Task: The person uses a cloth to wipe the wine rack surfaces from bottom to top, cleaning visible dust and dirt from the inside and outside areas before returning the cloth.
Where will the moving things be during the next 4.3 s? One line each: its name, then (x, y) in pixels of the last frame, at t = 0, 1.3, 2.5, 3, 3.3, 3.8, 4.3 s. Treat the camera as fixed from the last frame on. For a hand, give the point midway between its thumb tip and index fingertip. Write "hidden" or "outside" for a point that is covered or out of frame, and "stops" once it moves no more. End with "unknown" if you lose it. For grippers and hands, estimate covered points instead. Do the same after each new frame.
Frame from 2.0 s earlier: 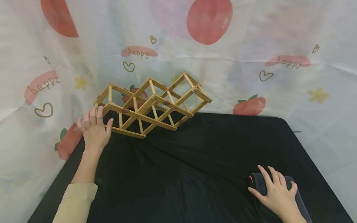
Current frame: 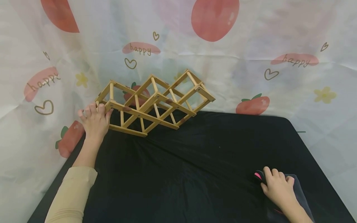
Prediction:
dark gray cloth: (282, 193) (213, 131) (193, 124) stops
right hand: (268, 178) (206, 126) (185, 119) (186, 119) (186, 120) stops

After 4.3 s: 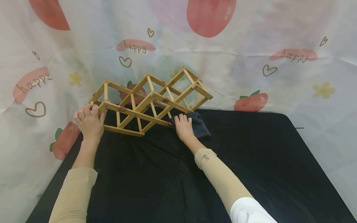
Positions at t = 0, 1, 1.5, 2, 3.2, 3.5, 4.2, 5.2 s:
dark gray cloth: (190, 125) (189, 129) (190, 126) (187, 125) (187, 127) (188, 128) (188, 117) (179, 103)
right hand: (182, 121) (180, 129) (183, 124) (180, 123) (177, 128) (179, 127) (182, 118) (171, 102)

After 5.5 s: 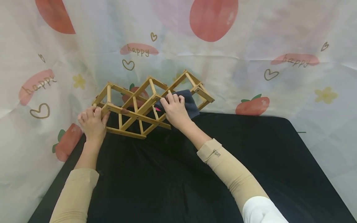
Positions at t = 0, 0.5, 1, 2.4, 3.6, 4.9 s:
dark gray cloth: (178, 106) (177, 106) (177, 107) (185, 114) (176, 107) (179, 108)
right hand: (171, 104) (168, 106) (169, 106) (177, 110) (168, 102) (173, 103)

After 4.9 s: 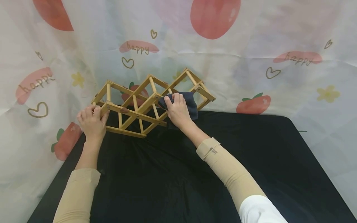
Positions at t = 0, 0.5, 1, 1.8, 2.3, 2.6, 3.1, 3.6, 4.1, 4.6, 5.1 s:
dark gray cloth: (180, 107) (186, 113) (183, 111) (186, 114) (183, 113) (180, 111) (193, 119) (183, 114) (181, 112) (194, 120) (195, 120)
left hand: (112, 110) (111, 110) (111, 111) (111, 111) (111, 111) (111, 111) (111, 111) (111, 111) (112, 111) (111, 111) (106, 116)
right hand: (174, 102) (180, 106) (176, 104) (178, 104) (175, 101) (172, 99) (186, 106) (177, 100) (175, 99) (188, 107) (189, 107)

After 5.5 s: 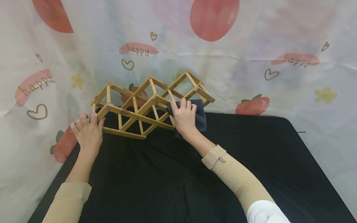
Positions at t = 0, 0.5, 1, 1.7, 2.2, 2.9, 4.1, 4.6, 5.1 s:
dark gray cloth: (188, 116) (161, 111) (143, 113) (137, 114) (137, 114) (138, 115) (144, 116) (150, 123) (140, 119)
right hand: (180, 106) (151, 104) (128, 108) (122, 110) (121, 112) (122, 112) (130, 109) (137, 116) (124, 113)

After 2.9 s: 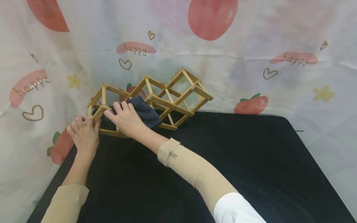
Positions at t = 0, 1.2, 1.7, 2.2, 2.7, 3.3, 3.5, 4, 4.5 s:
dark gray cloth: (136, 115) (142, 117) (149, 123) (138, 119) (148, 123) (138, 119) (143, 121) (142, 120) (148, 122)
right hand: (119, 113) (128, 110) (134, 117) (122, 113) (134, 117) (123, 114) (129, 116) (126, 114) (134, 117)

